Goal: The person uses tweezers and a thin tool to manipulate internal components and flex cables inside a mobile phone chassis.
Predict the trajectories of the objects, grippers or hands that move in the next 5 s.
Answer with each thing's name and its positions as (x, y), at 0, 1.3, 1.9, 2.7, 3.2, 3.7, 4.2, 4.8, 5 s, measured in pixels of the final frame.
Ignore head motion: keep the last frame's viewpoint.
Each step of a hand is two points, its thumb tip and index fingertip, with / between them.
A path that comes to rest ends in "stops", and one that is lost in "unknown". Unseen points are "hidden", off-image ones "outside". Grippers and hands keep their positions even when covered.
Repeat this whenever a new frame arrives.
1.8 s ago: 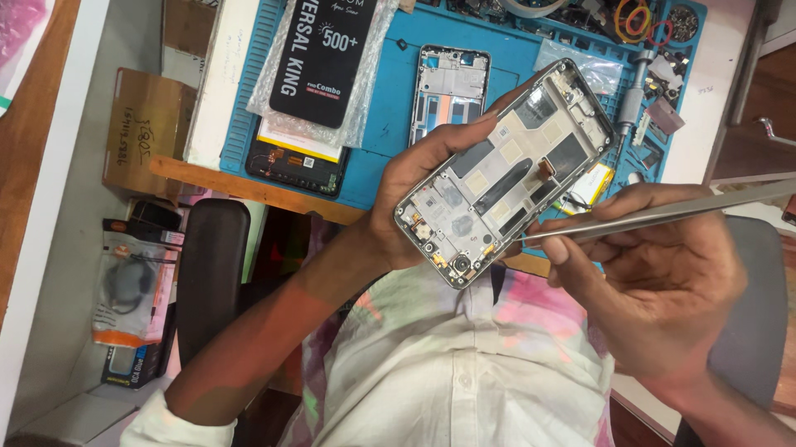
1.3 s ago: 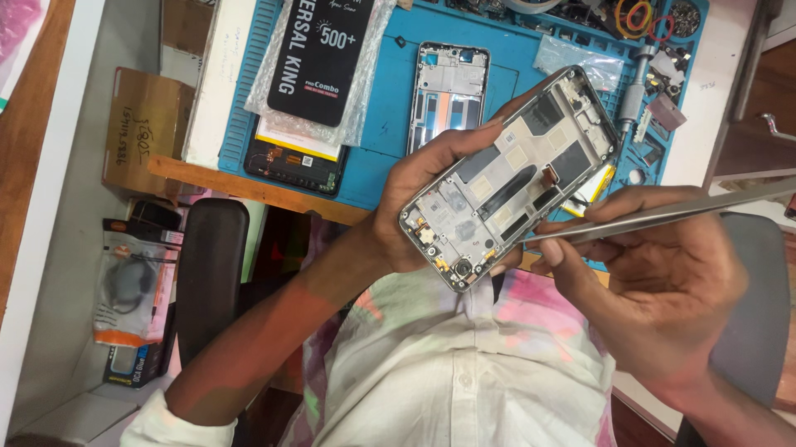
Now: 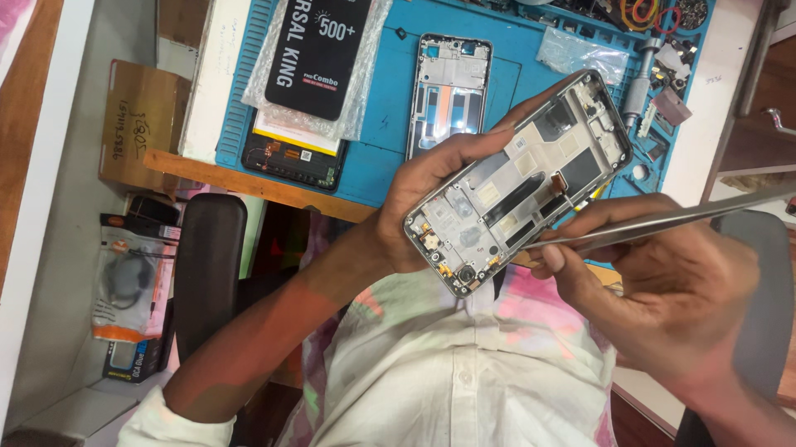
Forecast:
open phone chassis with orange flex cable: (517, 183) (516, 183) (525, 194) (533, 186) (538, 183) (529, 193) (533, 198) (535, 213) (531, 206)
metal tweezers: (665, 220) (663, 221) (665, 234) (666, 255) (673, 263) (669, 282) (657, 284) (667, 271) (665, 278)
left hand: (487, 137)/(550, 121) (482, 136)/(538, 146) (455, 180)/(508, 152) (452, 170)/(491, 151) (481, 185)/(506, 146) (453, 214)/(503, 159) (475, 208)/(505, 166) (483, 183)/(526, 182) (475, 200)/(510, 173)
right hand: (560, 255)/(573, 221) (554, 257)/(561, 231) (568, 263)/(569, 246) (567, 263)/(579, 246) (596, 260)/(608, 256) (584, 273)/(592, 274) (568, 274)/(590, 261) (569, 297)/(563, 270) (564, 300)/(565, 279)

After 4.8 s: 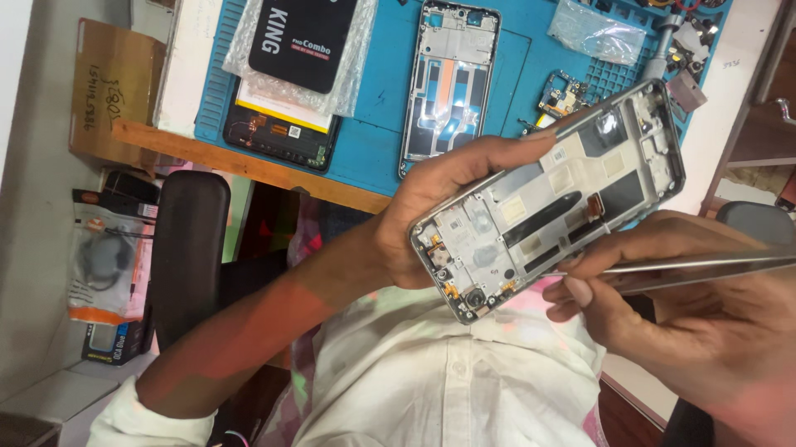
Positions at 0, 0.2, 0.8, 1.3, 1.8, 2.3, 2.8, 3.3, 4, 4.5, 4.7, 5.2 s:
open phone chassis with orange flex cable: (547, 201) (545, 193) (541, 186) (539, 185) (543, 187) (551, 162) (475, 160) (501, 217) (498, 213) (493, 211) stops
metal tweezers: (694, 268) (690, 276) (689, 267) (685, 271) (687, 267) (700, 261) (733, 239) (739, 256) (734, 263) (727, 264) (720, 262) (716, 249)
left hand: (493, 166)/(538, 166) (485, 185)/(523, 156) (440, 170)/(511, 134) (420, 175)/(518, 125) (485, 147)/(524, 141) (521, 130)/(571, 65) (555, 341)/(524, 68) (437, 306)/(571, 140) (545, 347)/(594, 122) (582, 378)/(614, 144) (567, 368)/(600, 189) (568, 347)/(570, 96)
right hand: (582, 293)/(577, 264) (576, 296)/(578, 273) (591, 265)/(604, 261) (579, 266)/(594, 260) (584, 266)/(601, 257) (600, 254)/(620, 242) (677, 237)/(689, 236) (645, 211)/(657, 220) (638, 207)/(648, 207) (634, 209)/(648, 206) (632, 213)/(652, 216) (621, 203)/(645, 200)

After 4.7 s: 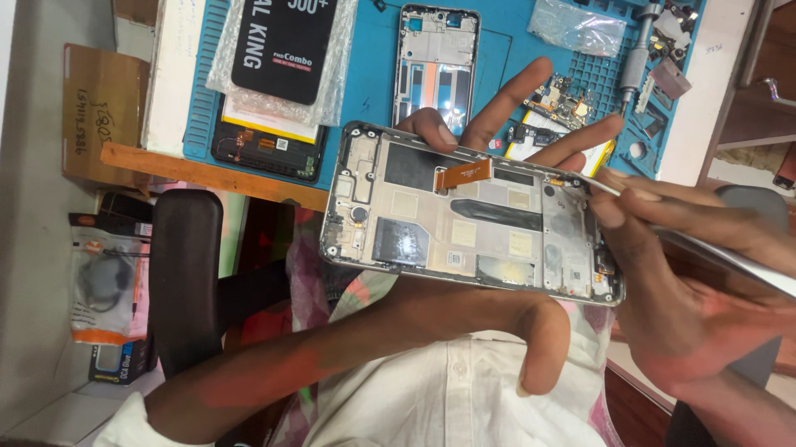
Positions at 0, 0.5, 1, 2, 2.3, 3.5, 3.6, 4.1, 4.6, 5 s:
open phone chassis with orange flex cable: (473, 215) (470, 210) (472, 238) (468, 223) (466, 232) (492, 243) (488, 245) (485, 260) (504, 270) (504, 275)
metal tweezers: (709, 251) (703, 238) (699, 241) (702, 215) (695, 213) outside (775, 273) (705, 261) (716, 253) (724, 249)
left hand: (557, 366)/(581, 183) (546, 346)/(545, 93) (495, 277)/(573, 112) (465, 311)/(576, 194) (526, 349)/(571, 126) (553, 405)/(585, 165) (557, 405)/(582, 173) (559, 411)/(569, 198) (581, 410)/(620, 220) (582, 399)/(621, 209)
right hand: (619, 205)/(639, 207) (606, 196)/(631, 192) (605, 209)/(617, 189) (607, 194)/(623, 186) (604, 201)/(616, 189) (670, 192)/(693, 169) (662, 206)/(681, 179) (600, 229)/(620, 204) (644, 193)/(660, 208) (645, 190)/(658, 204)

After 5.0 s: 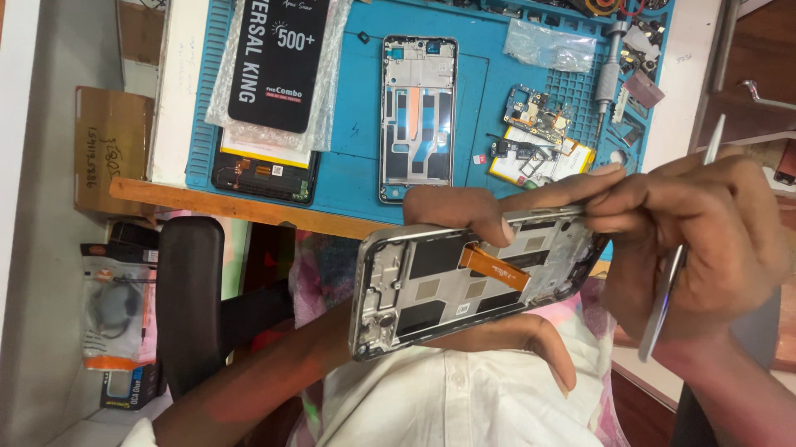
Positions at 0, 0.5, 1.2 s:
open phone chassis with orange flex cable: (483, 277) (467, 248) (449, 223)
metal tweezers: (683, 241) (745, 204) (708, 225)
left hand: (553, 388)/(585, 209) (531, 391)/(571, 211) (542, 265)/(518, 185)
right hand: (609, 190)/(621, 202) (686, 183)/(717, 112) (672, 245)/(686, 196)

